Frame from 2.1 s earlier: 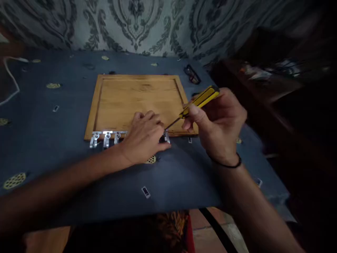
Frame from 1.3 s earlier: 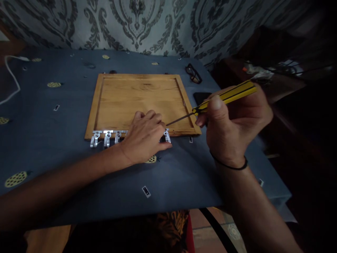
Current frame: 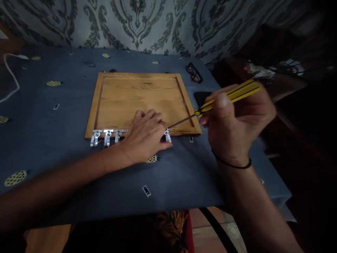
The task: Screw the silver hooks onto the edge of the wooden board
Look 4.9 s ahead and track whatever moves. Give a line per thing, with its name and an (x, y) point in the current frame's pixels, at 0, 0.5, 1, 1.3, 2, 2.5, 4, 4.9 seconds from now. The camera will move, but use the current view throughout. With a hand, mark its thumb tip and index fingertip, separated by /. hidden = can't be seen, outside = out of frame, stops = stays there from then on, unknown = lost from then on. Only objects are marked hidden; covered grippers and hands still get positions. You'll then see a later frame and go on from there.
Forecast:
yellow and black screwdriver: (213, 105) (202, 107) (198, 107) (198, 111) stops
right hand: (211, 96)/(214, 105) (195, 99)/(204, 109) (196, 105)/(191, 96) (192, 107)/(200, 114) (197, 101)/(206, 110) (192, 108)/(193, 110) (183, 111)/(195, 118) (188, 99)/(198, 113)

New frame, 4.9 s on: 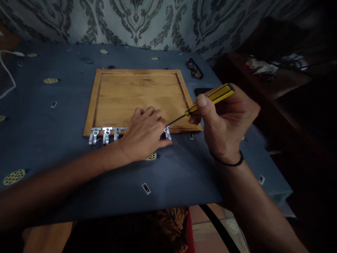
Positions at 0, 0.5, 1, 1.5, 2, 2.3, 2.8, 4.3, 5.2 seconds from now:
yellow and black screwdriver: (200, 106) (197, 105) (203, 101) (202, 101) (200, 104) (216, 96) (177, 95) stops
right hand: (188, 94)/(199, 109) (181, 108)/(190, 109) (196, 89)/(205, 105) (197, 90)/(201, 104) (184, 96)/(197, 109) (220, 76)/(217, 95) (191, 92)/(195, 99) (170, 136)/(166, 134) (173, 134)/(163, 133)

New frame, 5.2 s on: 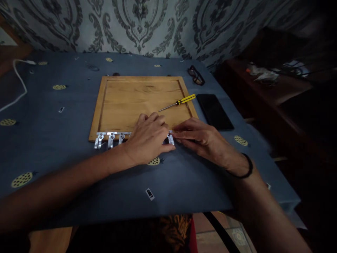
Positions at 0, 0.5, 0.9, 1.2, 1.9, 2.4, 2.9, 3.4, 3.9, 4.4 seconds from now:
left hand: (172, 147)/(163, 136) (172, 147)/(163, 136) (171, 146)/(160, 134) (166, 146)/(158, 135) (82, 79)/(77, 73) (94, 82)/(91, 77) (91, 83)/(87, 77) (97, 88)/(94, 82) (91, 89)/(87, 83) unknown

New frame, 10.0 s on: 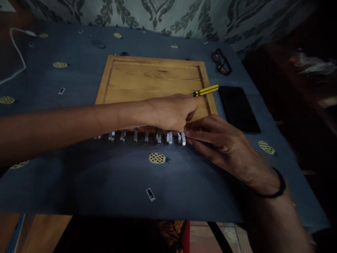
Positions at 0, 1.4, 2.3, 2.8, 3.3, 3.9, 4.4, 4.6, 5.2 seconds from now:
left hand: (178, 126)/(187, 124) (175, 156)/(180, 144) (174, 147)/(171, 148) (184, 159)/(177, 153) (169, 125)/(167, 131) (178, 128)/(173, 132) (178, 130)/(173, 133) stops

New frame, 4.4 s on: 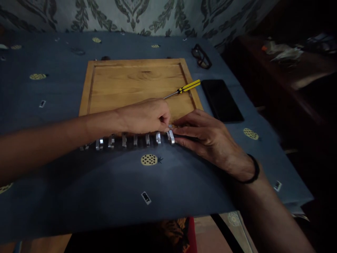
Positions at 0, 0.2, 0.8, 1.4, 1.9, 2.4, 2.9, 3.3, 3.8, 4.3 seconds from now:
left hand: (165, 129)/(161, 133) (165, 130)/(161, 133) (166, 129)/(162, 134) (168, 126)/(164, 132) (168, 126)/(164, 129) (167, 125)/(165, 129) (169, 127)/(164, 130) (173, 120)/(166, 127) (170, 147)/(160, 128) (161, 146)/(161, 129)
right hand: (172, 139)/(165, 136) (172, 140)/(165, 136) (172, 140)/(166, 136) (172, 139)/(166, 135) (172, 138)/(169, 134) (172, 140)/(169, 130) unknown

